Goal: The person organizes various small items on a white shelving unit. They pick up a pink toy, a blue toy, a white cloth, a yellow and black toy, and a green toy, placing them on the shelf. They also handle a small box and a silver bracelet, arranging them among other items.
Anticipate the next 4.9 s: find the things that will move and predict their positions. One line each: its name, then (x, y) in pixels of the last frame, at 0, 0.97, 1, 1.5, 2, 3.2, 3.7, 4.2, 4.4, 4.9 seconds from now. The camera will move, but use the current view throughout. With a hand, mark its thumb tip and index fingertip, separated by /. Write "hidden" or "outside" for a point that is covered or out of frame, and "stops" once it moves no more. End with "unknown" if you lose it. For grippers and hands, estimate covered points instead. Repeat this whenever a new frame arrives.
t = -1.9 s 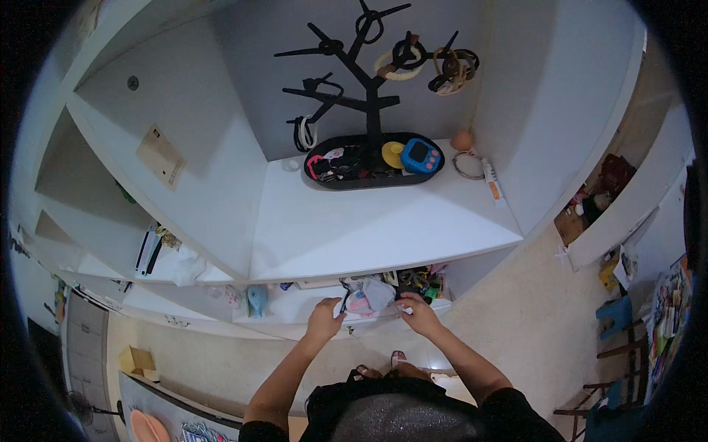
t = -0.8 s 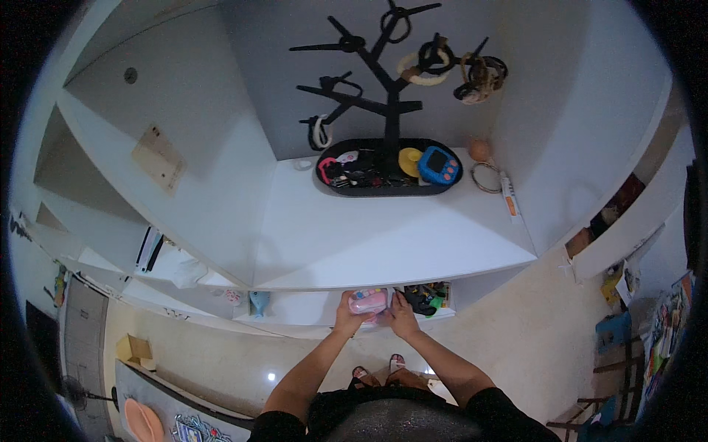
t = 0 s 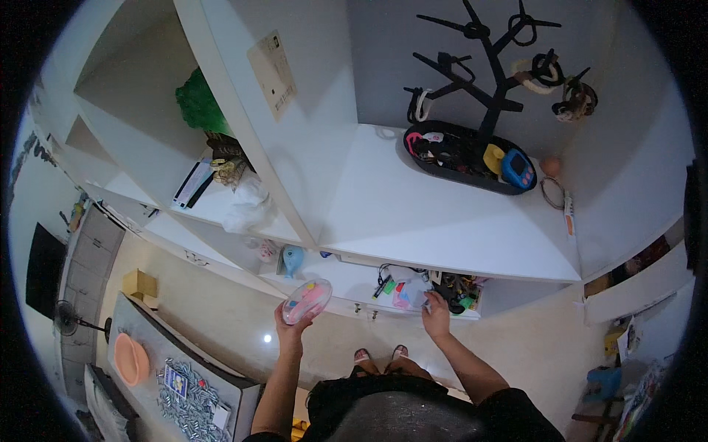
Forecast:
pink toy in clear oval case: (306, 301) (285, 331) (279, 334) (267, 324) (274, 317) (277, 309) (277, 315) (277, 317) (264, 309) (279, 311)
white wiping cloth: (247, 206) (247, 206) (247, 206) (251, 246) (280, 279) (291, 273) (275, 276) (283, 278) (283, 270) (290, 273)
left hand: (310, 316)/(288, 303) (301, 349)/(271, 330) (295, 350)/(265, 332) (281, 344)/(249, 320) (298, 332)/(260, 306) (300, 326)/(266, 301) (297, 326)/(267, 303) (289, 337)/(259, 311) (268, 326)/(255, 299) (266, 329)/(269, 296)
right hand: (424, 308)/(425, 295) (320, 319)/(316, 296) (309, 321)/(301, 296) (267, 288)/(257, 267) (298, 304)/(285, 281) (300, 311)/(288, 284) (291, 306)/(277, 286) (296, 290)/(283, 273) (288, 313)/(276, 288) (306, 294)/(294, 267)

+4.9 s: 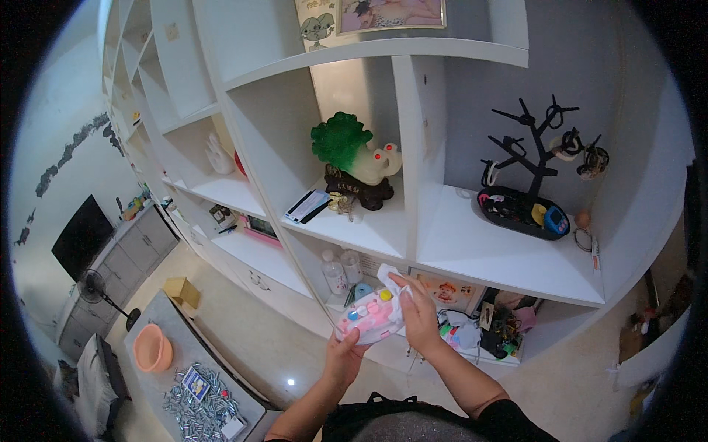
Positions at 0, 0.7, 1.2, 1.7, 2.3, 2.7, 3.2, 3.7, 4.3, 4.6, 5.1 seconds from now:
pink toy in clear oval case: (368, 315) (401, 338) (415, 336) (399, 324) (454, 244) (456, 241) (452, 198) (465, 199) (456, 202) stops
white wiping cloth: (392, 281) (423, 298) (444, 287) (421, 304) (480, 236) (472, 253) (511, 254) (513, 258) (487, 341) (472, 348) (413, 330)
blue whale-shaped toy fan: (362, 292) (362, 292) (362, 292) (362, 292) (362, 292) (362, 292) (362, 292) (362, 292) (362, 292) (363, 295) (405, 336)
left hand: (355, 327)/(357, 306) (392, 330)/(413, 323) (389, 332)/(421, 327) (395, 328)/(411, 314) (452, 240)/(441, 236) (465, 271)/(460, 230) (460, 229)/(458, 201) (470, 233)/(472, 214) (361, 307)/(360, 312) (361, 306)/(363, 310) (401, 343)/(403, 345)
right hand: (399, 300)/(392, 278) (429, 340)/(423, 318) (457, 318)/(457, 289) (442, 332)/(439, 303) (483, 275)/(489, 247) (484, 274)/(486, 247) (531, 261)/(528, 244) (528, 267)/(524, 252) (500, 351)/(497, 342) (480, 362)/(477, 353) (415, 331)/(415, 314)

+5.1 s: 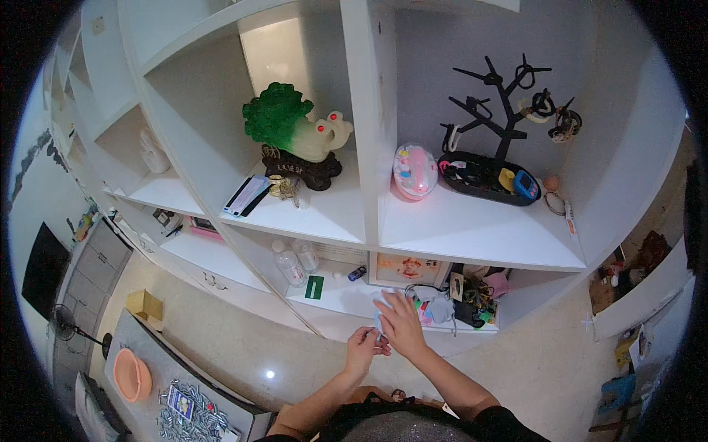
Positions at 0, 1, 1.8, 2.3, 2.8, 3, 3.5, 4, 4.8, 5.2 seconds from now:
white wiping cloth: (384, 313) (412, 310) (408, 338) (456, 299) (429, 325) (420, 303) (431, 308) (421, 301) (436, 315) (427, 359)
blue whale-shaped toy fan: (379, 325) (454, 354) (448, 325) (467, 348) (471, 358) (478, 333) (469, 341) (480, 361) stops
left hand: (374, 329)/(377, 330) (409, 327)/(407, 311) (402, 326)/(399, 310) (383, 312)/(413, 304) (405, 317)/(417, 306) (395, 311)/(415, 305) (385, 307)/(414, 299) (393, 310)/(412, 302) (410, 316)/(392, 305) (412, 319)/(400, 304)
right hand: (387, 316)/(385, 298) (418, 303)/(409, 290) (418, 332)/(414, 310) (469, 294)/(456, 285) (433, 311)/(424, 291) (413, 347)/(409, 321) (425, 340)/(435, 307) (433, 311)/(416, 293) (427, 343)/(435, 318) (438, 332)/(431, 319)

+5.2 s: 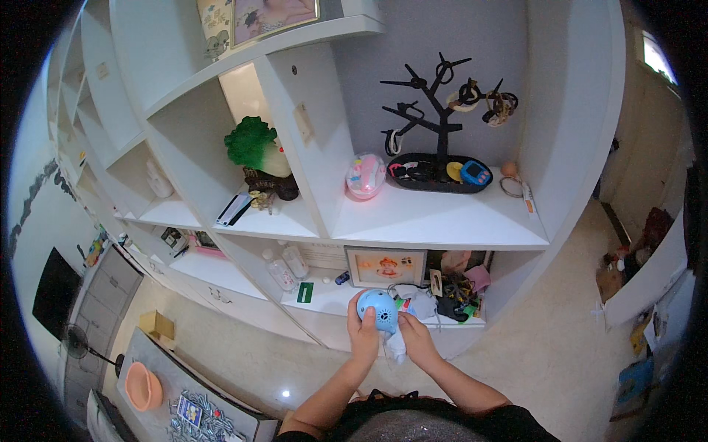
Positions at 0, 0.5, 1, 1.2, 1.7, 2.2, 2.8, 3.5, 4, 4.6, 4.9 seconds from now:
white wiping cloth: (396, 346) (403, 328) (426, 286) (401, 331) (408, 327) (432, 309) (445, 289) (456, 268) (533, 226) (510, 191) (518, 211)
blue whale-shaped toy fan: (378, 311) (386, 309) (406, 321) (388, 301) (391, 285) (395, 266) (414, 238) (392, 221) (416, 215) (418, 220) (411, 219)
brown egg: (509, 169) (509, 169) (509, 169) (509, 169) (509, 169) (509, 169) (509, 169) (509, 169) (509, 169) (504, 181) (502, 188)
left hand: (372, 305)/(364, 293) (395, 319)/(380, 302) (411, 329)/(387, 298) (401, 310)/(375, 287) (386, 291)/(374, 273) (414, 287)/(377, 254) (430, 259)/(398, 227) (391, 230)/(386, 216) (414, 224)/(404, 206) (418, 233)/(406, 209) (410, 231)/(396, 207)
right hand: (403, 319)/(398, 309) (412, 323)/(412, 310) (427, 289)/(419, 274) (404, 317)/(399, 302) (402, 316)/(409, 291) (423, 320)/(428, 291) (424, 292)/(441, 269) (430, 263)/(437, 258) (529, 201)/(529, 195) (505, 172)/(514, 168) (500, 184)/(510, 174)

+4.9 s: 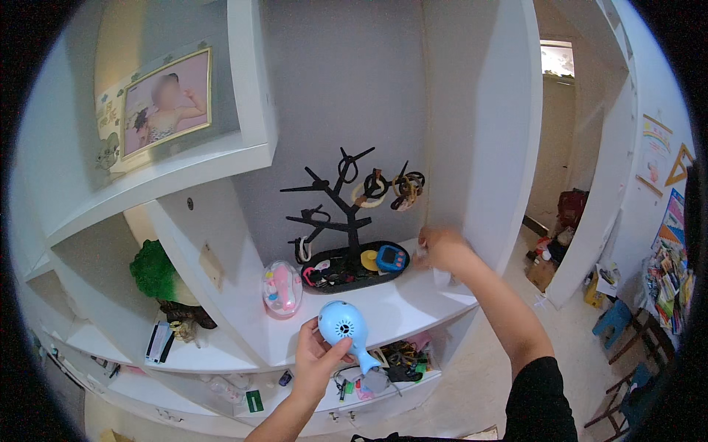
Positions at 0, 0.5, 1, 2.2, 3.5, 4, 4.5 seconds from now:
white wiping cloth: (441, 275) (445, 277) (444, 260) hidden (463, 304) (440, 284) (441, 280)
blue whale-shaped toy fan: (344, 326) (343, 325) (332, 330) (322, 334) (426, 265) (427, 242) (418, 242)
silver bracelet: (426, 256) (424, 256) (420, 236) (347, 316) stops
brown egg: (419, 259) (414, 273) stops
white and orange tube: (452, 266) (452, 266) (452, 266) (445, 257) (359, 277) stops
left hand: (348, 340)/(325, 317) (347, 339)/(325, 317) (334, 345)/(315, 322) (323, 349)/(305, 327) (427, 285)/(409, 269) (352, 300)/(347, 286) (332, 314)/(330, 303)
right hand: (418, 257)/(424, 243) (431, 261)/(434, 253) (429, 243)/(434, 236) (451, 272)/(456, 272) (449, 298)/(451, 279) (433, 257)/(438, 250) (428, 258)/(439, 255)

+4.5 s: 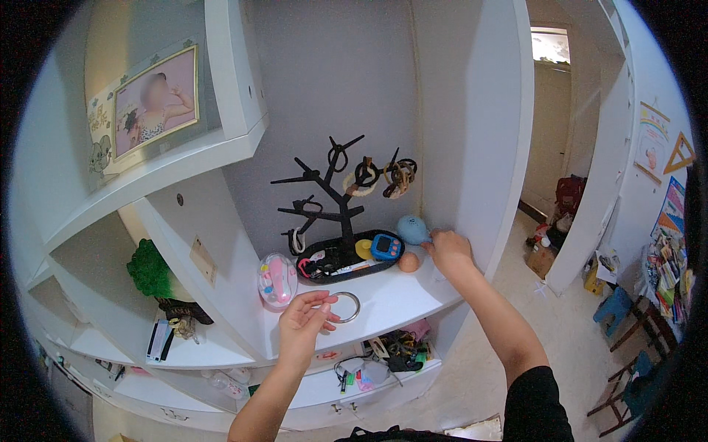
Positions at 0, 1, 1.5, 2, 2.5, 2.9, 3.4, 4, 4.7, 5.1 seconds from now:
white wiping cloth: (438, 269) (407, 328) (436, 362) (432, 393) (431, 378) (452, 376) (467, 380) (445, 369) (429, 362) (421, 368)
small cream and black box: hidden hidden (380, 351) (380, 351) (380, 351) (380, 351) (364, 363) (344, 377) (273, 392) (274, 389)
left hand: (327, 305)/(326, 294) (303, 348)/(303, 338) (291, 394)/(289, 387) (336, 407)/(334, 402) (301, 412)/(294, 405) (333, 390)/(328, 383) (379, 351)/(383, 342) (338, 381)/(338, 378) (280, 403)/(266, 397) (290, 402)/(275, 395)
right hand: (425, 246)/(435, 243) (384, 306)/(384, 301) (438, 349)/(438, 348) (435, 387)/(437, 374) (437, 384)/(435, 363) (455, 382)/(454, 361) (470, 386)/(469, 365) (443, 374)/(440, 362) (420, 349)/(425, 346) (396, 373)/(406, 354)

